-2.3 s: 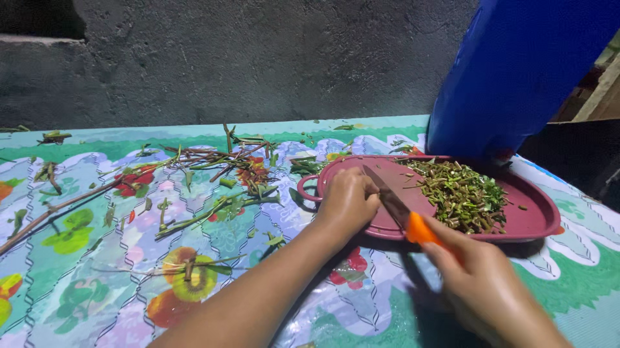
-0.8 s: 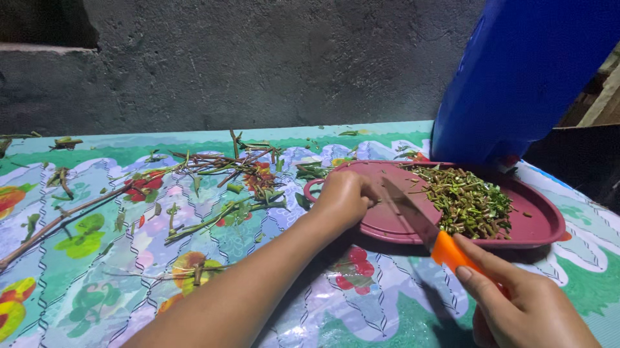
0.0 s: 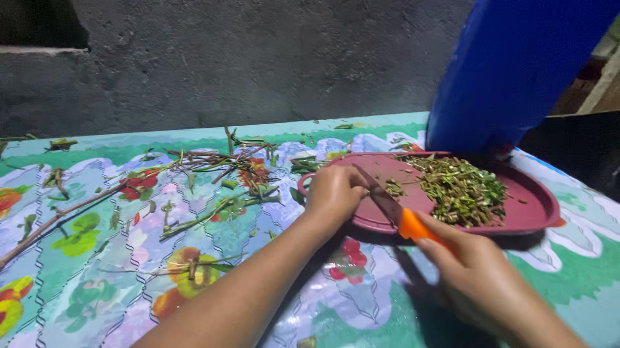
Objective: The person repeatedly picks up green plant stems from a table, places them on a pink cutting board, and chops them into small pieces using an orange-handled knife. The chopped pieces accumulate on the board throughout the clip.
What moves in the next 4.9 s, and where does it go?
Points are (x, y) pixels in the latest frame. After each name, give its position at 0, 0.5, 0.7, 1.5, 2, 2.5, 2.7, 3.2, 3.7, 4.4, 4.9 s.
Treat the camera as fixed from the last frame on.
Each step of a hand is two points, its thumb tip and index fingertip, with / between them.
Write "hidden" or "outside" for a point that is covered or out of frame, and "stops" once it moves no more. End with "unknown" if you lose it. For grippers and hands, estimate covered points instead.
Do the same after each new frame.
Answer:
orange-handled knife: (397, 213) (426, 225) (421, 230) (446, 208) (410, 212) (395, 210) (358, 220) (391, 180) (388, 182) (397, 180) (463, 191)
bunch of reddish-brown plant stems: (206, 159) (206, 159) (206, 159) (206, 159) (206, 159) (206, 159) (206, 159) (220, 163) (225, 162) (280, 153) (381, 176)
left hand: (362, 191)/(363, 185) (319, 173)/(319, 160) (330, 188)/(318, 171) (341, 208)/(331, 213) (292, 222)/(296, 219) (271, 194)/(271, 183) (254, 183)/(256, 174) (218, 169)/(230, 152) (234, 170)/(234, 164) (293, 155)/(291, 146) (379, 175)/(385, 162)
right hand: (420, 246)/(415, 222) (458, 256)/(450, 229) (451, 259)/(445, 233) (460, 235)/(465, 208) (427, 246)/(434, 212) (403, 238)/(409, 217) (373, 242)/(375, 218) (403, 219)/(410, 194) (399, 219)/(410, 201) (409, 221)/(416, 200) (470, 224)/(469, 214)

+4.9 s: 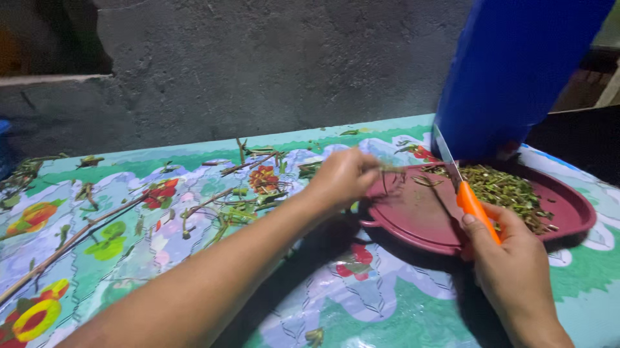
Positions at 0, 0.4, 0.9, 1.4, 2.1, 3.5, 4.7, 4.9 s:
orange-handled knife: (460, 186) (463, 184) (465, 184) (468, 185) (466, 187) (444, 214) (468, 232) (468, 218)
bunch of reddish-brown plant stems: (376, 174) (391, 183) (398, 185) (397, 186) (395, 194) (387, 197) (379, 198) (382, 199)
left hand: (377, 173)/(383, 161) (371, 179)/(384, 170) (377, 181)/(386, 171) (379, 166)/(381, 156) (390, 189)/(393, 187) (393, 198)/(387, 191) (392, 193)/(389, 191) (391, 189)/(384, 186)
right hand: (468, 217)/(468, 208) (470, 221)/(471, 211) (473, 222)/(473, 212) (476, 224)/(476, 214) (474, 223)/(473, 213) (460, 241)/(465, 221) (507, 262)/(499, 249) (503, 258)/(496, 236)

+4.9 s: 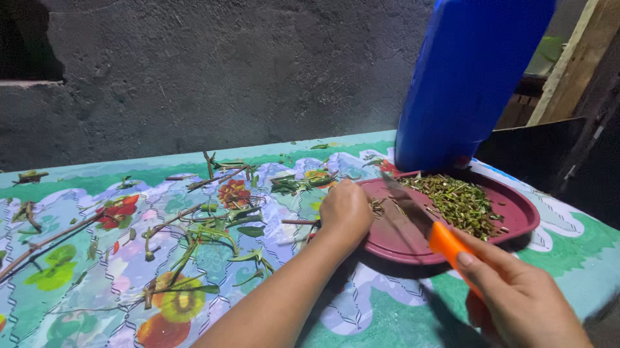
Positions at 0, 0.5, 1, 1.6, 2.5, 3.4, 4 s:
orange-handled knife: (431, 227) (405, 238) (400, 237) (411, 236) (385, 219) (439, 222) (442, 225)
bunch of reddish-brown plant stems: (355, 212) (346, 215) (345, 214) (343, 212) (339, 213) (367, 208) (370, 208)
left hand: (361, 202)/(354, 199) (361, 202)/(359, 203) (363, 203)/(358, 203) (355, 199)/(353, 199) (363, 205)/(363, 201) (384, 205)/(393, 199) (384, 208)/(390, 206)
right hand: (463, 262)/(455, 242) (425, 272)/(421, 246) (422, 268)/(414, 247) (437, 260)/(426, 245) (399, 234)/(394, 212) (468, 251)/(460, 231) (474, 246)/(464, 233)

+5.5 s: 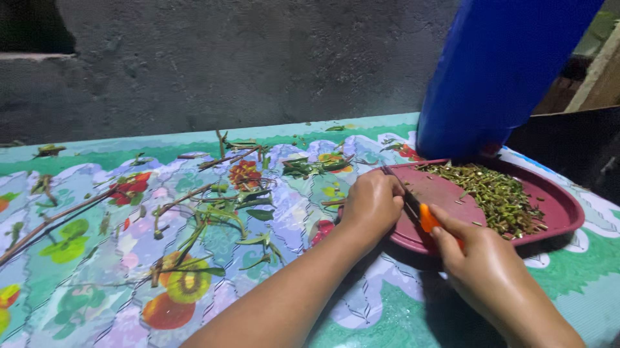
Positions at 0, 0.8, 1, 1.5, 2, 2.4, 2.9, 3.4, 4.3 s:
orange-handled knife: (419, 210) (448, 232) (448, 237) (414, 212) (463, 229) (443, 235) (410, 212) (462, 230) (433, 232)
left hand: (398, 197)/(399, 193) (390, 195)/(392, 194) (389, 196)/(392, 194) (390, 199)/(391, 198) (387, 198)/(396, 194) (385, 197)/(389, 193) (386, 198)/(388, 193) (387, 196)/(385, 191) (381, 201)/(379, 197)
right hand: (432, 229)/(432, 211) (481, 255)/(469, 238) (475, 260)/(468, 241) (430, 232)/(426, 208) (498, 253)/(487, 234) (473, 259)/(465, 242) (424, 229)/(423, 211) (499, 251)/(485, 233) (462, 255)/(453, 235)

